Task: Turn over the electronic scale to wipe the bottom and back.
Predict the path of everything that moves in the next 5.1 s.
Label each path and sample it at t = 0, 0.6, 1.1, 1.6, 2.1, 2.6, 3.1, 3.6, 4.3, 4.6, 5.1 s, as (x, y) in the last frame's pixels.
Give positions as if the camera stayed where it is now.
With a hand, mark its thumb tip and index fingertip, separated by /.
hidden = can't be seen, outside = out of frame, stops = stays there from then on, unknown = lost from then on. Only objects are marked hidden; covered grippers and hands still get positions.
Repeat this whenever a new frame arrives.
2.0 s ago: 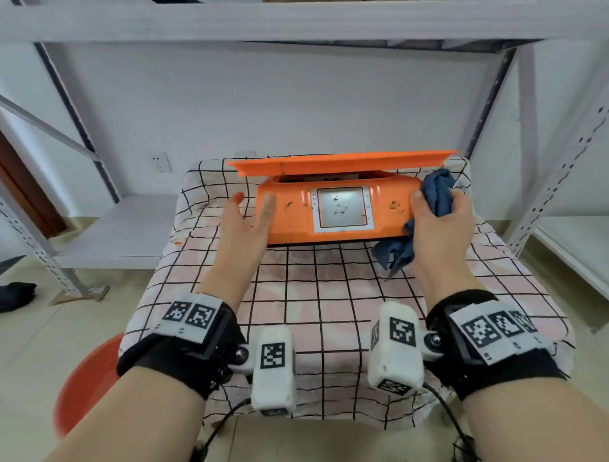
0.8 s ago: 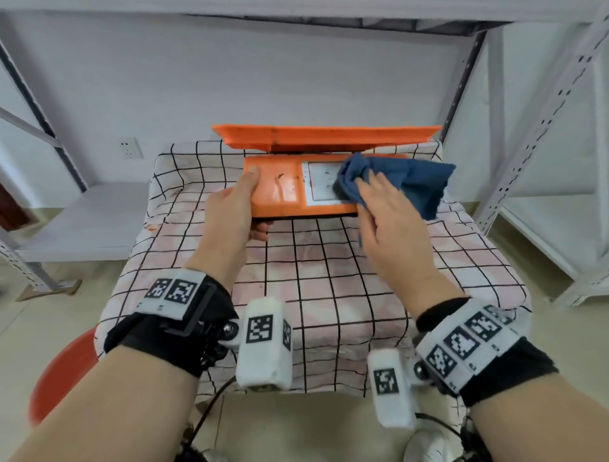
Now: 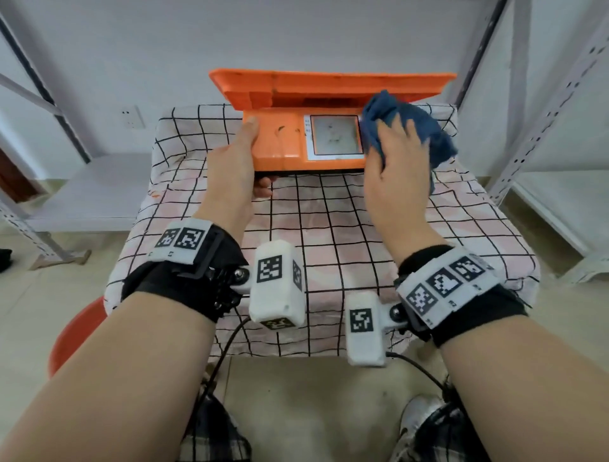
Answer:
orange electronic scale: (328, 122) (333, 121) (331, 126) (337, 126) (335, 135) (340, 138) (349, 142) stops
blue cloth: (409, 129) (371, 142) (369, 155) (361, 154) (393, 175) (385, 165) (345, 176) (340, 176) (337, 149) (405, 166) (356, 164)
left hand: (256, 119)/(265, 146) (262, 127)/(269, 153) (259, 128)/(266, 154) (263, 130)/(269, 156) (267, 131)/(276, 157) (275, 135)/(284, 161) (272, 144)/(281, 158) (270, 143)/(280, 156) (271, 135)/(287, 154) (274, 139)/(279, 155) (271, 139)/(279, 160)
right hand: (376, 145)/(370, 127) (312, 160)/(313, 140) (329, 165)/(319, 157) (326, 166)/(318, 154) (343, 161)/(333, 138) (341, 157)/(336, 131) (318, 169)/(289, 153) (311, 174)/(282, 166) (302, 186)/(270, 190) (387, 176)/(370, 184) (322, 162)/(298, 129)

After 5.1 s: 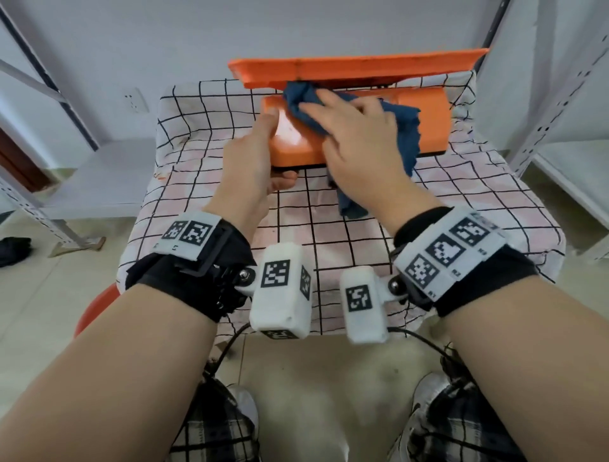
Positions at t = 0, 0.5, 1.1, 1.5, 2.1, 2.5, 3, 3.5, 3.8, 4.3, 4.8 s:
orange electronic scale: (357, 107) (357, 96) (348, 63) (349, 88) (354, 103) (358, 112) (351, 106) (352, 108) (356, 112) (361, 106) (348, 92)
blue cloth: (366, 133) (393, 121) (400, 104) (412, 111) (382, 144) (394, 136) (389, 154) (418, 136) (415, 143) (362, 152) (367, 94)
left hand: (276, 109)/(284, 132) (276, 101)/(283, 129) (268, 65)/(282, 98) (266, 86)/(274, 114) (276, 107)/(283, 134) (285, 109)/(285, 136) (269, 102)/(277, 131) (274, 106)/(284, 134) (279, 107)/(286, 132) (286, 104)/(292, 129) (279, 91)/(286, 125)
right hand: (330, 133)/(304, 97) (346, 125)/(327, 89) (356, 107)/(338, 80) (411, 118)/(385, 116) (355, 138)/(342, 113) (403, 135)/(384, 110) (391, 157)/(366, 162) (423, 118)/(408, 88) (401, 143)/(391, 103) (363, 154)/(333, 149) (361, 58)/(351, 18)

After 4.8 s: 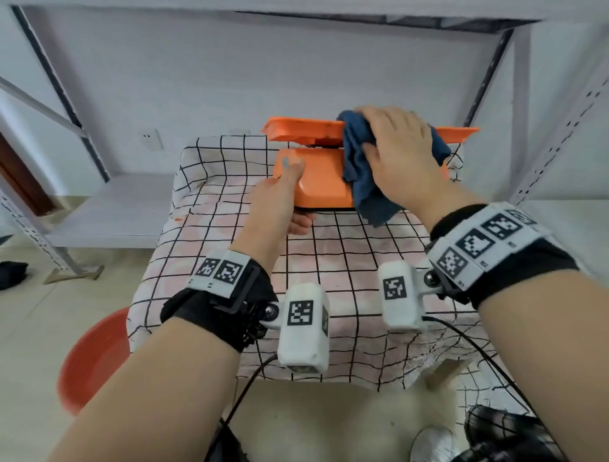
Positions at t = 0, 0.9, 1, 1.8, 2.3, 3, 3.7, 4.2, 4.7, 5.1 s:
orange electronic scale: (357, 164) (386, 180) (382, 184) (358, 203) (380, 180) (377, 175) (372, 144) (378, 142) (372, 149) (381, 151)
blue cloth: (373, 167) (322, 186) (321, 200) (392, 230) (349, 195) (357, 182) (409, 152) (342, 149) (458, 151) (390, 139)
left hand: (299, 160)/(301, 186) (280, 159)/(289, 156) (280, 167)/(287, 165) (271, 209)/(279, 204) (319, 157)/(297, 160) (297, 139)/(286, 150) (284, 88)/(277, 110) stops
right hand: (369, 139)/(361, 108) (293, 150)/(314, 147) (294, 171)/(314, 169) (388, 218)/(389, 207) (333, 168)/(340, 162) (326, 149)/(334, 141) (383, 91)/(375, 99) (299, 86)/(298, 97) (450, 94)/(423, 103) (340, 96)/(339, 96)

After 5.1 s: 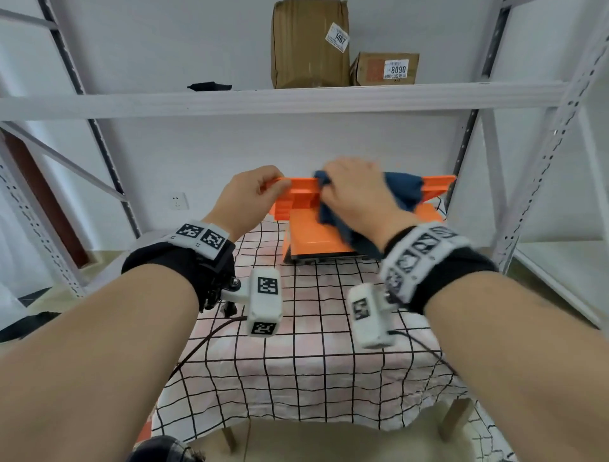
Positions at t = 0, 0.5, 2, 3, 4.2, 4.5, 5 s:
orange electronic scale: (360, 219) (355, 233) (349, 266) (354, 267) (350, 270) (348, 269) (352, 277)
blue cloth: (366, 210) (382, 237) (347, 313) (334, 314) (413, 305) (401, 320) (350, 340)
left hand: (288, 180)/(283, 193) (285, 196)/(278, 210) (269, 270)/(268, 273) (271, 266)/(274, 273) (270, 263)/(270, 264) (270, 267)/(267, 266) (275, 260)/(278, 271)
right hand: (327, 183)/(328, 181) (356, 198)/(353, 195) (320, 281)/(340, 289) (298, 282)/(315, 293) (415, 269)/(434, 282) (397, 263)/(415, 271) (351, 277)/(375, 312)

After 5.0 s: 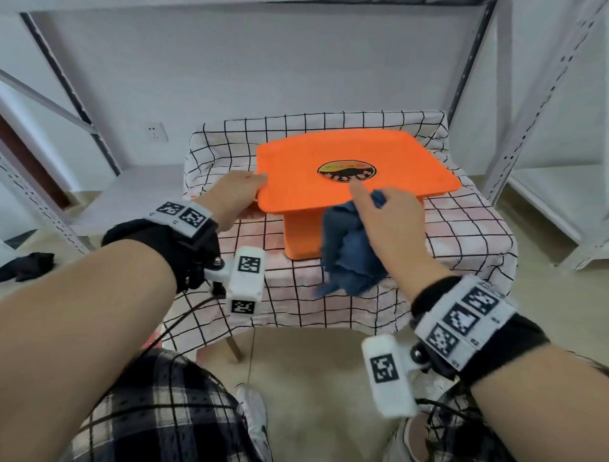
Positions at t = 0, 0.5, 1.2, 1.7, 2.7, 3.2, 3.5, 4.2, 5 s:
orange electronic scale: (350, 186) (348, 169) (312, 157) (323, 118) (333, 112) (329, 112) (340, 108) (341, 106) (337, 109)
blue cloth: (349, 246) (359, 244) (337, 227) (373, 164) (412, 99) (403, 95) (310, 94) (291, 98) (304, 103)
left hand: (267, 174)/(271, 186) (261, 171)/(263, 172) (274, 154)/(272, 153) (276, 133)/(256, 119) (281, 98)/(254, 86) (277, 102)/(257, 90) (272, 107)/(256, 95) (274, 106)/(252, 90) (245, 107)/(221, 97)
right hand: (350, 183)/(375, 217) (367, 174)/(377, 176) (334, 146)/(339, 152) (373, 70)/(384, 97) (348, 91)/(365, 65) (371, 71)/(376, 68) (303, 102)/(293, 85) (278, 105)/(266, 95) (302, 108)/(285, 103)

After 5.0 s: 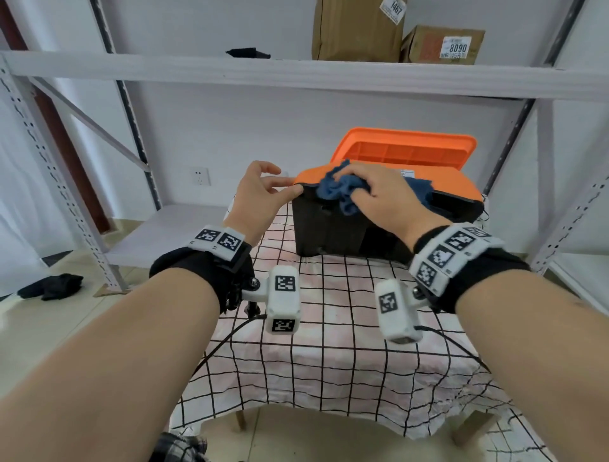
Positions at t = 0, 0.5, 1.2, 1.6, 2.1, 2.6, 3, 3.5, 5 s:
orange electronic scale: (388, 195) (392, 192) (385, 199) (388, 195) (380, 191) (394, 193) (391, 194) (398, 191) (409, 191)
blue cloth: (357, 187) (340, 180) (459, 194) (418, 196) (412, 200) (429, 201) (434, 201) (371, 216) (340, 212)
left hand: (299, 184)/(279, 172) (294, 183)/(293, 180) (327, 176)/(324, 166) (321, 181)/(319, 165) (310, 189)/(313, 196) (327, 181)/(324, 196) (317, 193)/(325, 193) (316, 203)/(316, 194) (318, 202)/(334, 214)
right hand: (355, 192)/(338, 184) (336, 187)/(323, 172) (459, 212)/(457, 197) (382, 197)/(378, 185) (390, 205)/(390, 179) (433, 210)/(436, 187) (436, 214)/(443, 189) (376, 219)/(371, 190) (347, 199)/(345, 188)

